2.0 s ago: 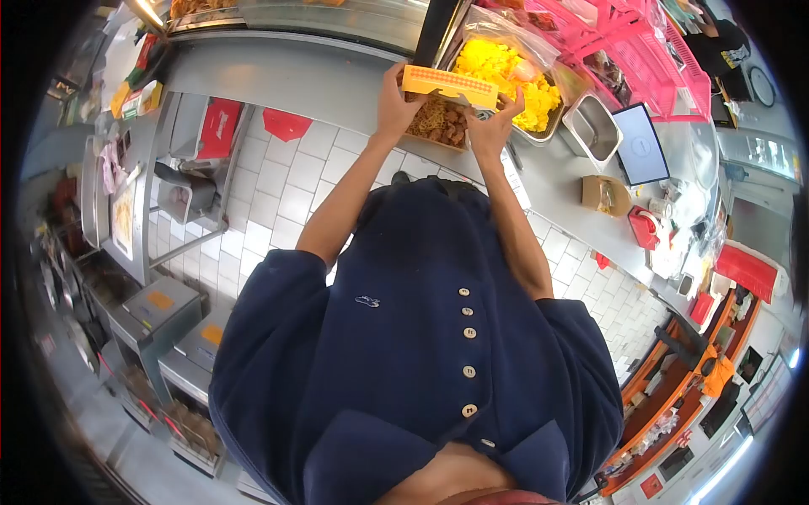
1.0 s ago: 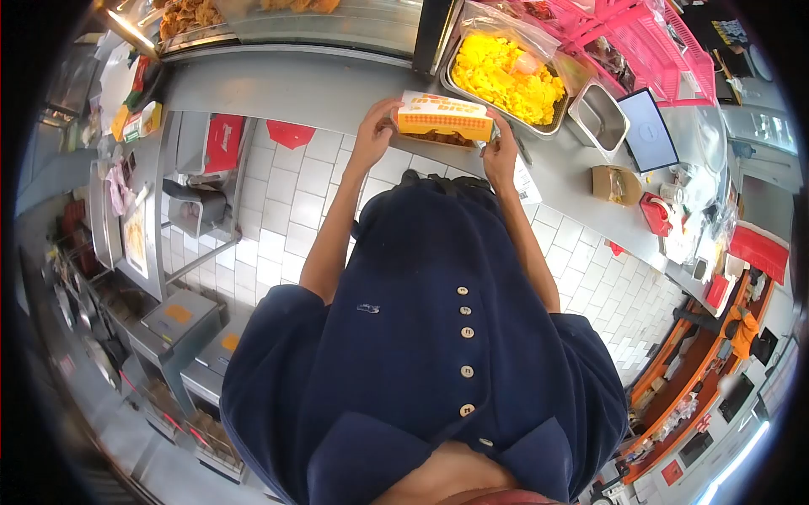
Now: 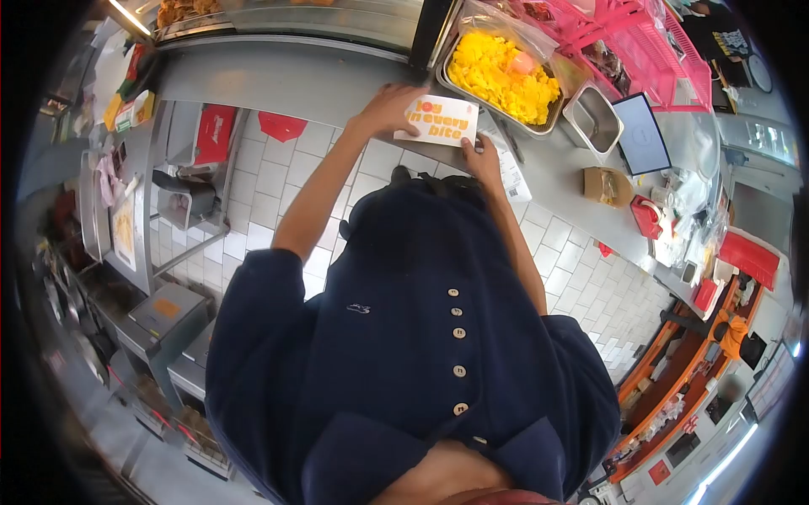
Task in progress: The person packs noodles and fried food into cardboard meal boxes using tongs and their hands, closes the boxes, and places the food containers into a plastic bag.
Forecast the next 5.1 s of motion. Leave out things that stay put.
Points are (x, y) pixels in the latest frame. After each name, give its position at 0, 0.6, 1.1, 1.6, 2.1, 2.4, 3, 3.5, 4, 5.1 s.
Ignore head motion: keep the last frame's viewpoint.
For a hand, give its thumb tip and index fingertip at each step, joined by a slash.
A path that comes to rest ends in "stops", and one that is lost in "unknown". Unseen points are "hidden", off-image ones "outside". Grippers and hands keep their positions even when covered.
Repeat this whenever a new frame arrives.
white and orange cardboard meal box: (437, 121) (430, 131) (423, 127) (560, 167) (595, 231) (591, 237) (618, 245) (639, 262) (628, 261) (625, 247)
left hand: (412, 123)/(422, 82) (426, 143)/(426, 108) (437, 140)/(430, 128) (478, 115)/(460, 102) (612, 216)/(606, 203) (610, 222)/(601, 207) (646, 238)/(638, 215) (654, 259)/(659, 236) (643, 266)/(648, 244) (606, 217)/(603, 179)
right hand: (461, 141)/(475, 135) (466, 143)/(468, 131) (491, 161)/(498, 143) (592, 195)/(596, 169) (661, 239)/(657, 215) (659, 227)/(656, 225) (653, 239)/(651, 241) (666, 252)/(665, 247) (644, 257)/(622, 243) (634, 264)/(631, 261)

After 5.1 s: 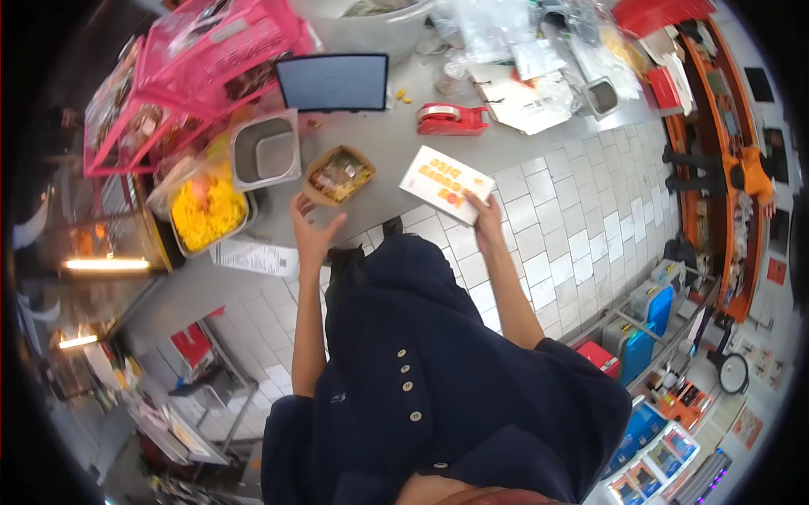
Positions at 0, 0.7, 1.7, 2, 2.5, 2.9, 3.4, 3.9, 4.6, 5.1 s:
white and orange cardboard meal box: (446, 184) (387, 152) stops
clear plastic carrier bag: hidden hidden hidden hidden hidden hidden hidden (480, 18) (471, 29) (504, 10)
bundle of clear plastic bags: (496, 28) (496, 28) (496, 28) (496, 28) (496, 28) (496, 28) (496, 28) (476, 17) (469, 27) (503, 14)
left hand: (344, 216)/(304, 192) (325, 210)/(294, 193) (302, 235)/(290, 229) (290, 269)/(285, 269) (312, 274)/(308, 278) (319, 241)/(313, 246) (323, 238)/(317, 243) (322, 242)/(316, 248) (315, 290)/(313, 297) (328, 322)/(328, 329)
right hand: (468, 194)/(474, 187) (413, 200)/(415, 189) (465, 161)/(461, 172) (518, 54)/(517, 46) (487, 53)/(490, 48) (502, 45)/(502, 44) (491, 69)/(489, 60) (498, 46)/(500, 41) (487, 61)/(486, 58) (518, 39)/(520, 39)

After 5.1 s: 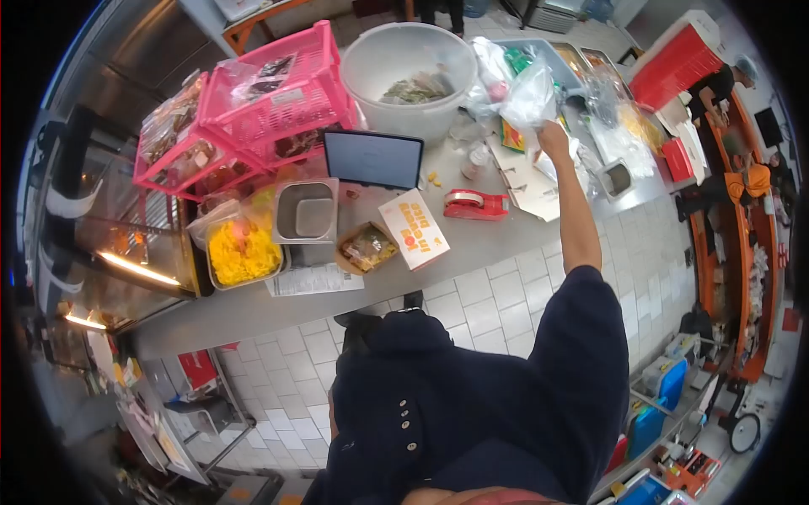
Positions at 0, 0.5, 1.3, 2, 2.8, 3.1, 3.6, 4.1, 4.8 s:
clear plastic carrier bag: (528, 98) (580, 87) (609, 34) (316, 417) (273, 472) (280, 443) (294, 450) (293, 444) (323, 475)
bundle of clear plastic bags: (528, 101) (572, 125) (578, 159) (578, 159) (578, 159) (578, 159) (578, 159) hidden hidden
left hand: (340, 376)/(338, 383) (341, 371)/(340, 377) (333, 337)/(327, 340) (199, 342)/(232, 327) (259, 435)/(261, 402) (260, 425)/(250, 414) (285, 436)/(292, 419) (243, 449)/(251, 438) (296, 457)/(307, 449)
right hand: (539, 127)/(541, 127) (607, 81)/(602, 78) (574, 47)/(570, 41) (373, 400)/(350, 373) (260, 457)/(249, 431) (279, 453)/(282, 434) (291, 467)/(285, 439) (337, 435)/(338, 434) (320, 480)/(318, 470)

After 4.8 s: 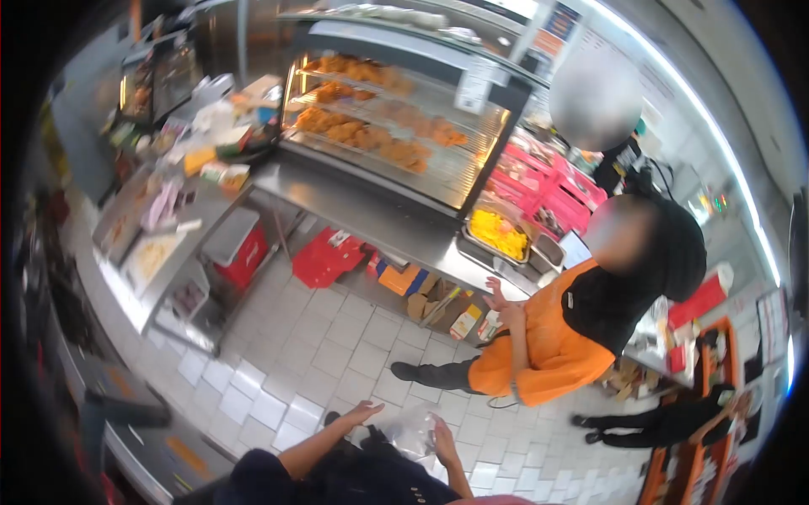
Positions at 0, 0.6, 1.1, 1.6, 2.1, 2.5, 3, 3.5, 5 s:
clear plastic carrier bag: (407, 432) (425, 429) (449, 448) (449, 443) (428, 423) (428, 417) (397, 395) (379, 402) (478, 354)
left hand: (381, 400)/(380, 405) (380, 420)/(389, 423) (447, 438)/(446, 439) (451, 459)/(439, 456) (399, 426)/(394, 421) (381, 426)/(378, 418) (387, 408)/(378, 389) (347, 390)/(348, 386) (465, 340)/(464, 321)
right hand: (436, 423)/(429, 416) (484, 425)/(473, 413) (483, 446)/(486, 438) (455, 453)/(454, 450) (476, 421)/(482, 417) (482, 413)/(491, 406) (427, 386)/(430, 373) (378, 369)/(378, 349) (529, 358)/(527, 359)

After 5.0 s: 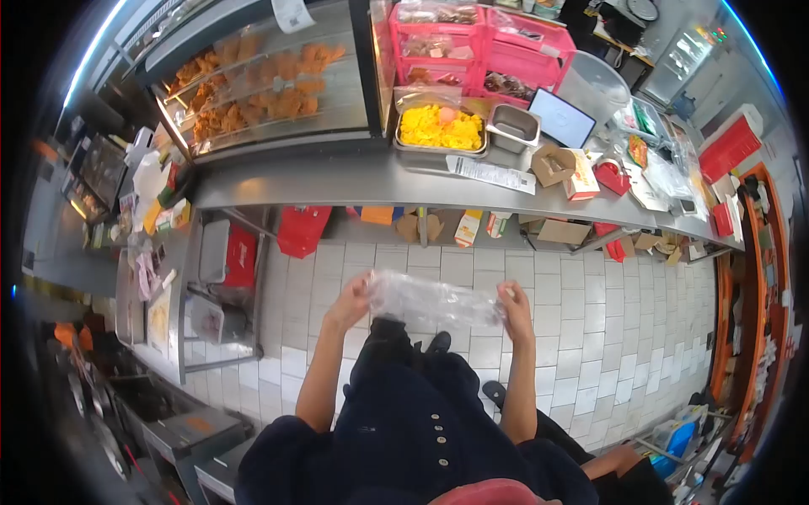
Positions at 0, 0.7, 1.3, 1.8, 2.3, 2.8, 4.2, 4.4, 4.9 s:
white and orange cardboard meal box: (582, 175) (582, 175) (582, 175) (576, 173) (586, 197) (588, 210) (403, 160) (402, 167) (404, 174)
clear plastic carrier bag: (432, 300) (404, 193) (410, 186) (393, 191) (387, 190) (387, 190) (387, 190) (387, 190) (408, 177)
left hand: (389, 303)/(388, 275) (345, 152)/(337, 150) (394, 187)/(401, 165) (409, 160)/(404, 153) (418, 167)/(413, 163) (409, 153)/(404, 154) (377, 162)/(380, 163) (378, 164)/(382, 166) (389, 194)/(378, 164)
right hand: (501, 290)/(501, 290) (406, 200)/(402, 158) (419, 167)/(405, 151) (572, 187)/(588, 166) (579, 191)/(606, 192) (594, 209)/(588, 216) (410, 135)/(415, 133) (413, 149)/(421, 148) (414, 165)/(437, 146)

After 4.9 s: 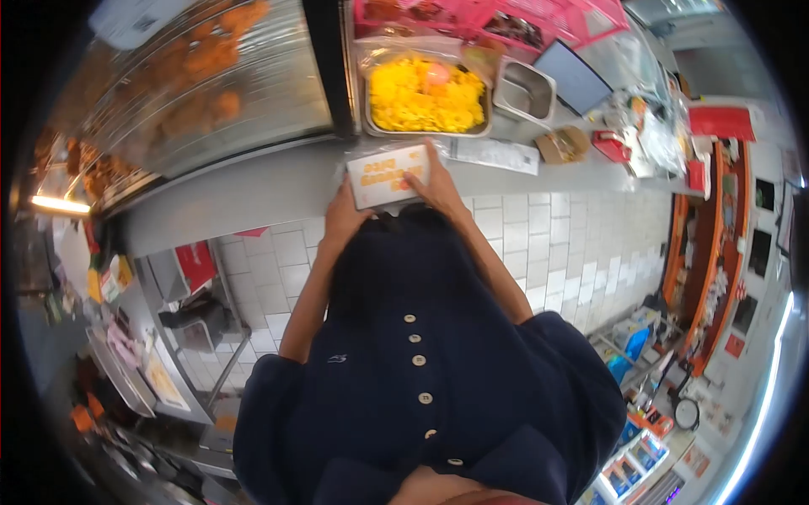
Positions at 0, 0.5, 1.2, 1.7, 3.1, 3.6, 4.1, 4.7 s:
clear plastic carrier bag: (386, 162) (392, 166) (396, 175) stops
clear plastic glove: hidden hidden hidden hidden hidden (664, 94) (657, 181) (637, 185)
left hand: (377, 213)/(352, 171) (380, 204)/(345, 165) (457, 205)/(445, 192) (489, 239)/(479, 238) (486, 262)/(482, 262) (590, 216)/(582, 214) (657, 179)/(651, 180) (637, 192)/(634, 195)
right hand: (408, 174)/(434, 138) (417, 203)/(427, 161) (595, 164)/(596, 162) (585, 150)/(561, 149) (652, 120)/(650, 121) (663, 104)/(664, 103) (645, 71)/(647, 69) (660, 72)/(661, 73)

